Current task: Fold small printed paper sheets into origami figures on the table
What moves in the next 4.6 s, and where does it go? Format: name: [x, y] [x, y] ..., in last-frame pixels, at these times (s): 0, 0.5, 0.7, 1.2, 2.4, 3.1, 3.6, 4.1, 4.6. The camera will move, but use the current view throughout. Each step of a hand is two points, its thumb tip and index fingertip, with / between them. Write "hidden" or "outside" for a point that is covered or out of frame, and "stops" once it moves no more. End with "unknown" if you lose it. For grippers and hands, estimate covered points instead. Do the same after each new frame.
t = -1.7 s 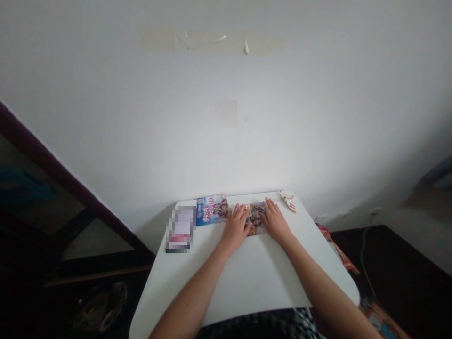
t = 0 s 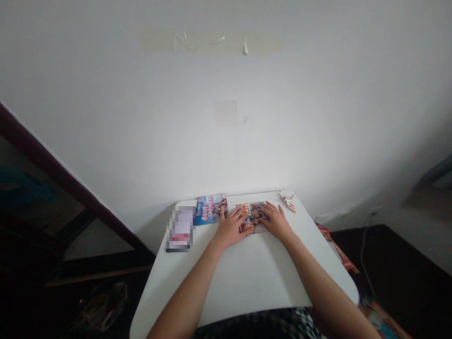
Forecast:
left hand: [252, 232]/[250, 215] [250, 234]/[249, 222] [250, 232]/[248, 223] [250, 227]/[248, 221] [243, 220]/[246, 213] stops
right hand: [260, 218]/[257, 210] [260, 230]/[255, 219] [260, 233]/[256, 222] [258, 222]/[258, 224] [264, 213]/[265, 202] [261, 216]/[260, 214] stops

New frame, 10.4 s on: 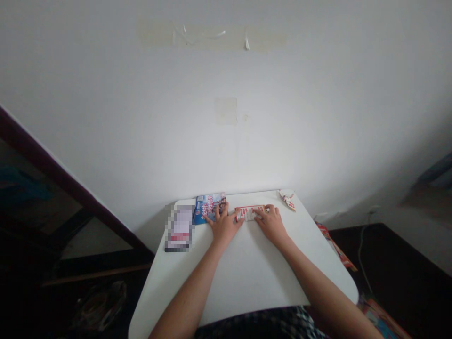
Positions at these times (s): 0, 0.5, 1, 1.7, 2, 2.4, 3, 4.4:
right hand: [257, 217]/[254, 210] [261, 215]/[259, 210] [260, 215]/[259, 210] [253, 218]/[259, 210] [254, 217]/[260, 209] [263, 217]/[263, 208] [272, 216]/[263, 208] [257, 218]/[261, 208]

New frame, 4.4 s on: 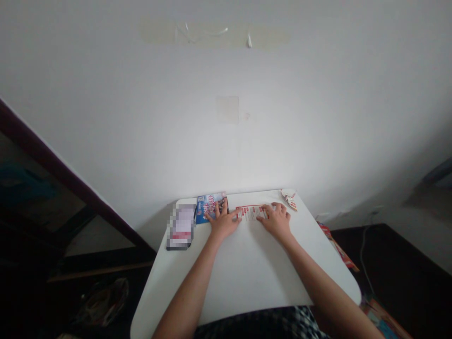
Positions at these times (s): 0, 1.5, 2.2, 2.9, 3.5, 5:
left hand: [241, 219]/[240, 208] [251, 227]/[250, 218] [251, 229]/[250, 215] stops
right hand: [259, 217]/[262, 207] [259, 217]/[256, 211] [259, 219]/[258, 221] [256, 208]/[254, 209] [253, 200]/[252, 201] [262, 229]/[259, 216]

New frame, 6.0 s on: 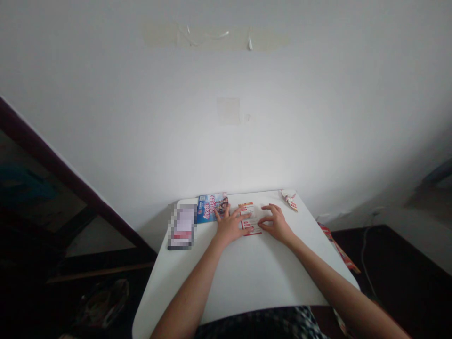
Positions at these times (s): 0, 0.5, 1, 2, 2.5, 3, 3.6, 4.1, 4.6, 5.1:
right hand: [260, 224]/[259, 224] [257, 208]/[255, 209] [254, 202]/[253, 202] [257, 214]/[253, 203] [261, 228]/[255, 213] [262, 233]/[257, 218] [260, 229]/[257, 218] [260, 229]/[257, 215] [261, 229]/[257, 218] [261, 223]/[259, 224]

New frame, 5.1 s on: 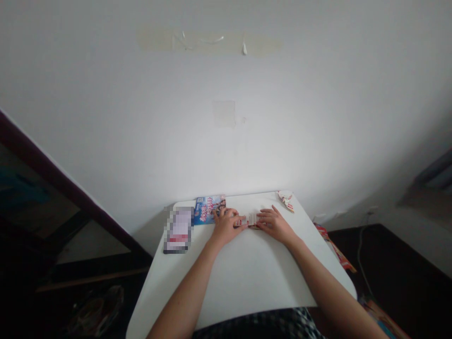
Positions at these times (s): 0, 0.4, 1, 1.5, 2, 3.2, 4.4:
left hand: [247, 226]/[245, 219] [245, 221]/[244, 218] [240, 221]/[238, 207] [243, 222]/[242, 213] [248, 229]/[249, 216] [247, 223]/[244, 213] [243, 219]/[245, 213]
right hand: [258, 225]/[255, 225] [260, 223]/[257, 221] [264, 211]/[263, 205] [263, 216]/[259, 214] [259, 225]/[252, 216] [261, 220]/[259, 219] [261, 218]/[259, 213]

